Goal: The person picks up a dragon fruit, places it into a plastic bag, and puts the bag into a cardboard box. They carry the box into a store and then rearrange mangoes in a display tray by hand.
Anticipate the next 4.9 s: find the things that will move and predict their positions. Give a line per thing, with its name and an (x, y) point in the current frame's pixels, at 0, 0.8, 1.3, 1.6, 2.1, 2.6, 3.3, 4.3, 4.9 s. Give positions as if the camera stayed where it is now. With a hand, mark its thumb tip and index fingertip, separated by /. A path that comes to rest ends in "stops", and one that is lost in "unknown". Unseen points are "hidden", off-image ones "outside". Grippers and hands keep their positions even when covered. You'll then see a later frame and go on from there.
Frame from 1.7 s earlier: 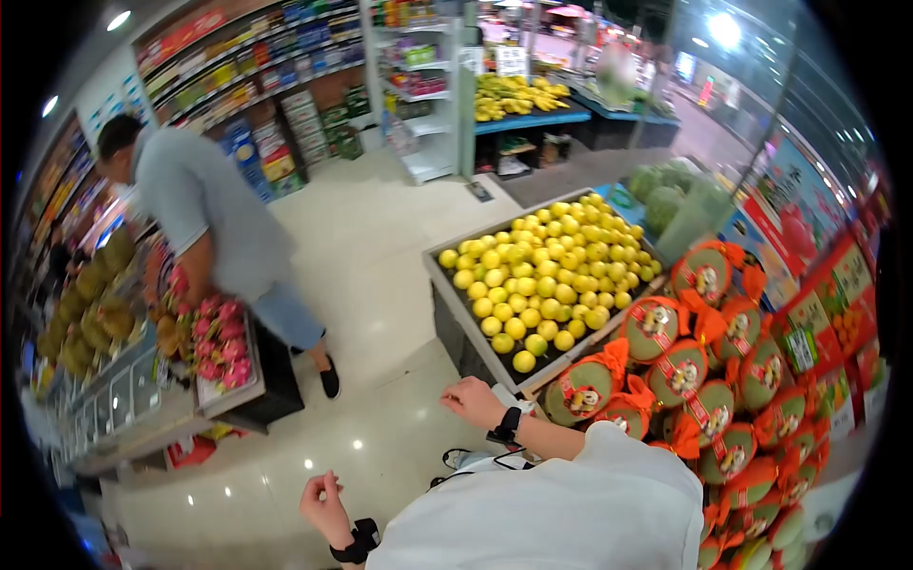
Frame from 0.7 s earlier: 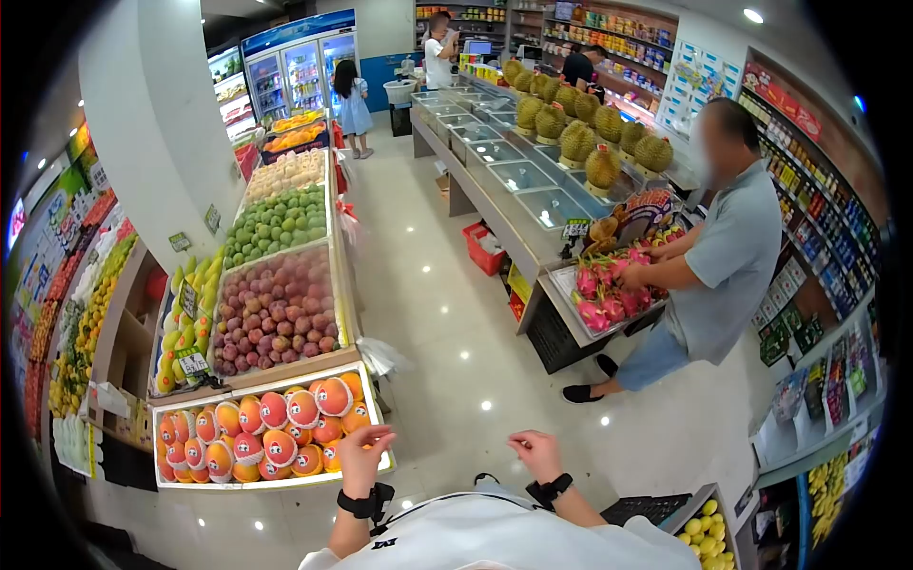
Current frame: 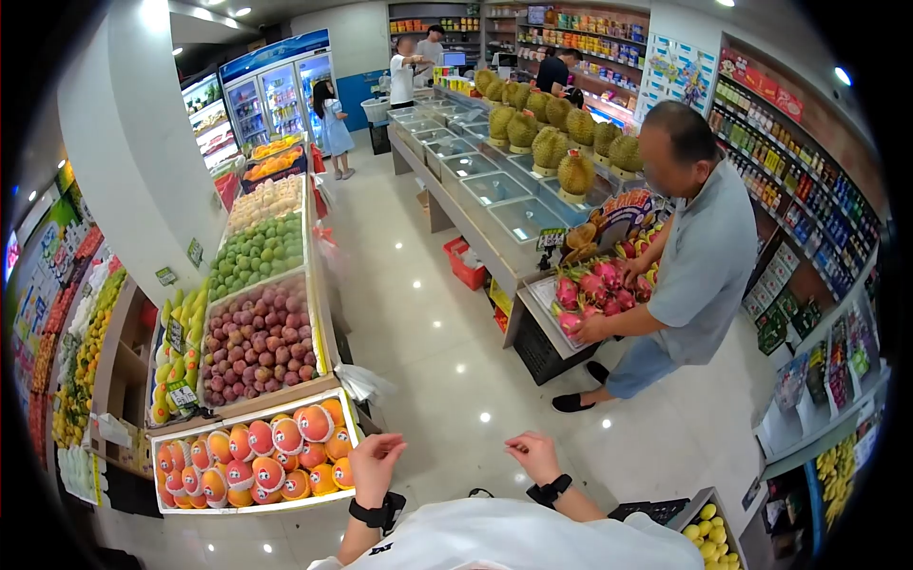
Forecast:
left hand: (400, 443)/(397, 433) (383, 445)/(382, 441) (384, 474)/(380, 474) (364, 502)/(365, 502) (300, 566)/(292, 562) outside outside (130, 489)/(129, 482) (152, 475)/(149, 465)
right hand: (510, 444)/(510, 441) (488, 440)/(490, 435) (472, 442)/(471, 440) (457, 443)/(457, 443) (384, 485)/(384, 481) (280, 559)/(278, 556) (188, 537)/(188, 533) (232, 515)/(239, 502) (259, 483)/(280, 475)

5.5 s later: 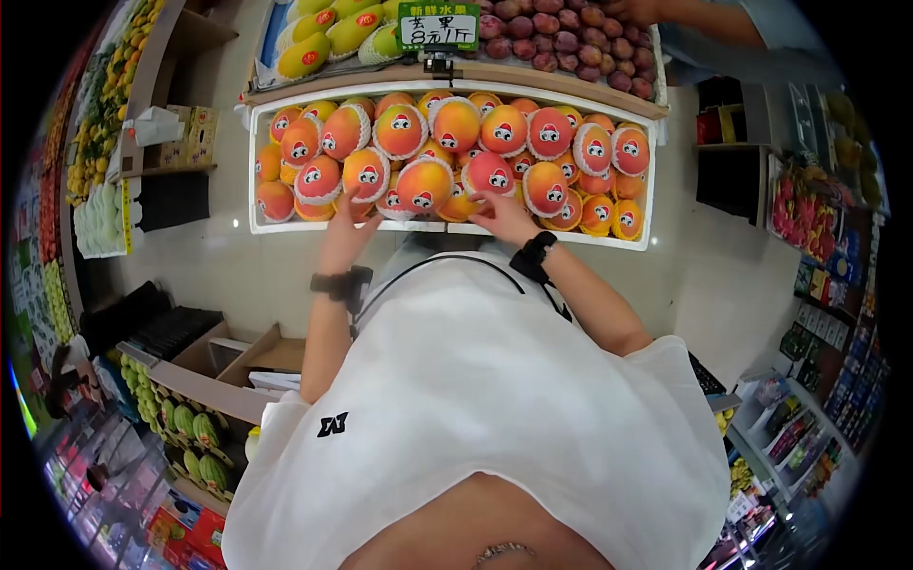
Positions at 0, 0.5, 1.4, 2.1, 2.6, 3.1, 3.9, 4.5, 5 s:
left hand: (377, 211)/(358, 185) (396, 180)/(401, 158) (413, 203)/(407, 166) (393, 209)/(392, 174) (388, 192)/(384, 192) (394, 188)/(391, 185) (426, 199)/(426, 187) (504, 180)/(501, 163) (546, 157)/(529, 152)
right hand: (474, 214)/(474, 198) (438, 215)/(455, 191) (434, 205)/(451, 177) (455, 210)/(461, 188) (570, 270)/(572, 269) (584, 270)/(589, 262) (526, 193)/(583, 177) (575, 188)/(574, 188) (565, 176)/(564, 176)

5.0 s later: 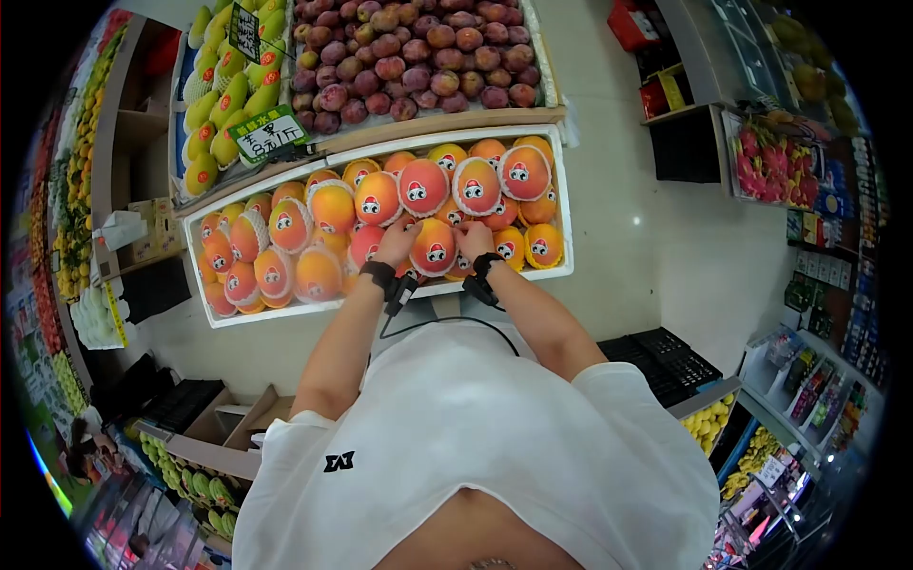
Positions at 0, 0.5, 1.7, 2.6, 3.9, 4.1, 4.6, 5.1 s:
left hand: (419, 216)/(409, 211) (431, 239)/(415, 218) (431, 239)/(415, 217) (430, 237)/(418, 213) (366, 238)/(350, 234) (359, 242)/(348, 241) (347, 244)/(352, 243) (359, 246)/(363, 247)
right hand: (454, 224)/(456, 222) (451, 224)/(453, 221) (443, 218)/(447, 217) (447, 222)/(449, 218) (386, 259)/(389, 237) (361, 256)/(381, 222) (351, 261)/(387, 222) (366, 281)/(388, 237)

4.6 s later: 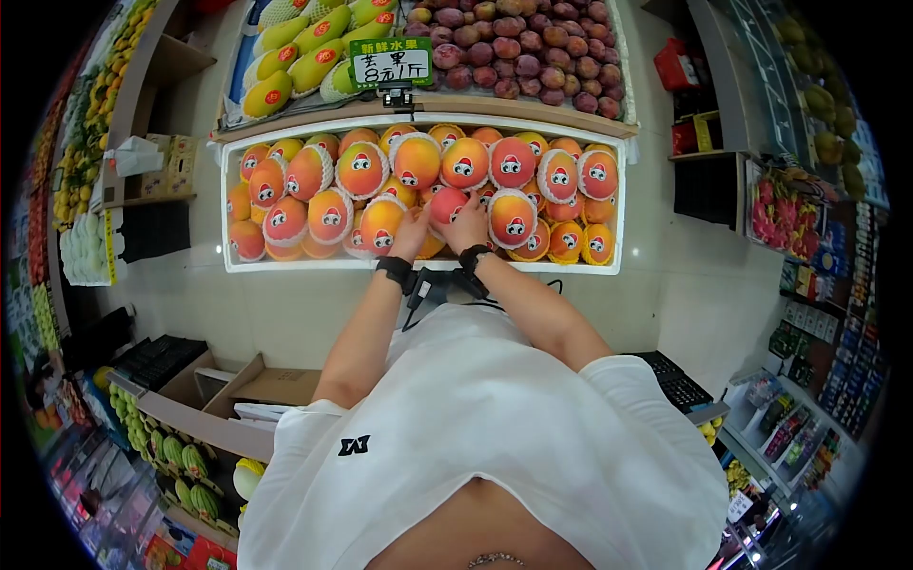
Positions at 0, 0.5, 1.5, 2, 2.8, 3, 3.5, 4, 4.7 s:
left hand: (425, 201)/(424, 203) (436, 206)/(435, 210) (440, 193)/(437, 190) (440, 189)/(439, 178) (438, 200)/(428, 186) (402, 207)/(397, 188) (347, 273)/(354, 272) (349, 289)/(353, 285) (343, 291)/(348, 289)
right hand: (430, 218)/(474, 188) (443, 241)/(479, 200) (439, 235)/(467, 196) (439, 233)/(471, 195) (446, 231)/(475, 194) (484, 253)/(491, 227) (567, 321)/(566, 321) (550, 285)/(551, 279) (538, 293)/(540, 287)

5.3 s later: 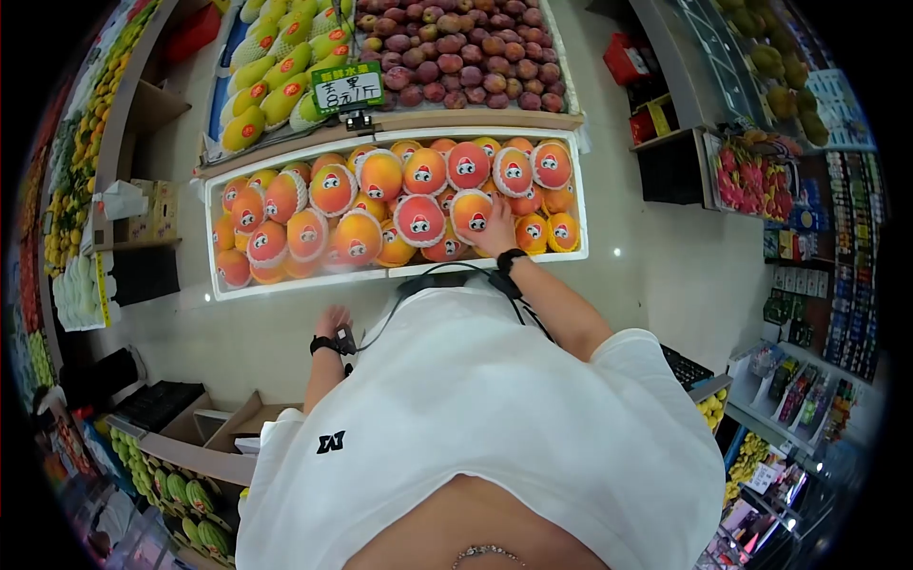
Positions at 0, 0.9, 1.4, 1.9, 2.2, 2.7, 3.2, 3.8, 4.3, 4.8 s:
large yellow-orange mango in foam net: (357, 238) (357, 238) (357, 238) (357, 238) (357, 238) (357, 238) (357, 238) (358, 232) (360, 231) (392, 214)
orange-red mango in foam net: (472, 215) (471, 210) (515, 212) (514, 213) (514, 213) (515, 214) stops
red mango in foam net: (419, 219) (419, 219) (419, 219) (419, 219) (419, 219) (419, 219) (419, 219) (416, 218) (463, 212) (468, 213)
left hand: (329, 299)/(335, 299) (320, 315)/(324, 314) (332, 302)/(335, 300) (333, 304)/(337, 302) (332, 303)/(336, 300) (331, 300)/(336, 295) (313, 247)/(310, 243) (378, 243)/(333, 214) (378, 239)/(338, 216) (407, 225)/(370, 193)
right hand: (463, 226)/(497, 190) (453, 220)/(488, 188) (498, 221)/(533, 193) (498, 223)/(534, 194) (498, 223)/(530, 194) (499, 224)/(533, 193) (441, 217)/(468, 180) (402, 230)/(436, 193) (446, 224)/(480, 190) (456, 224)/(485, 193)

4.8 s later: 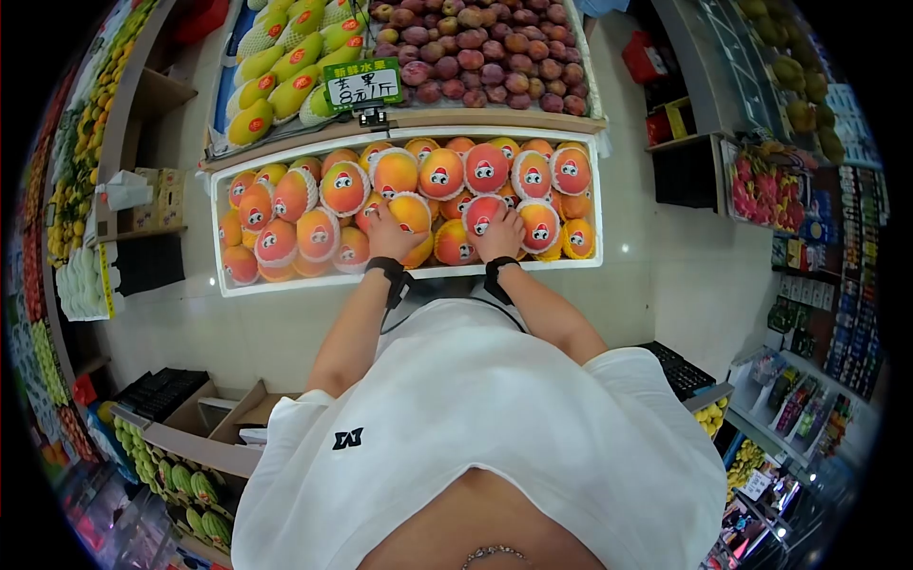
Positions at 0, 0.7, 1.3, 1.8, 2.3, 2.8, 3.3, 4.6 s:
large yellow-orange mango in foam net: (407, 217) (435, 222) stops
small orange mango in foam net: (318, 234) (318, 234) (317, 231) (317, 230) (329, 234) (355, 237) (371, 237) (373, 236)
left hand: (422, 229)/(385, 195) (455, 228)/(414, 204) (335, 224)/(293, 217) (337, 231)/(293, 221) (343, 236)/(303, 229) (371, 245)/(330, 223) (382, 248)/(339, 220) (389, 256)/(346, 217)
right hand: (472, 229)/(504, 199) (474, 232)/(504, 200) (477, 235)/(502, 200) (476, 236)/(493, 209) (471, 235)/(482, 206) (466, 235)/(475, 206) (468, 237)/(475, 209) (413, 252)/(413, 228)

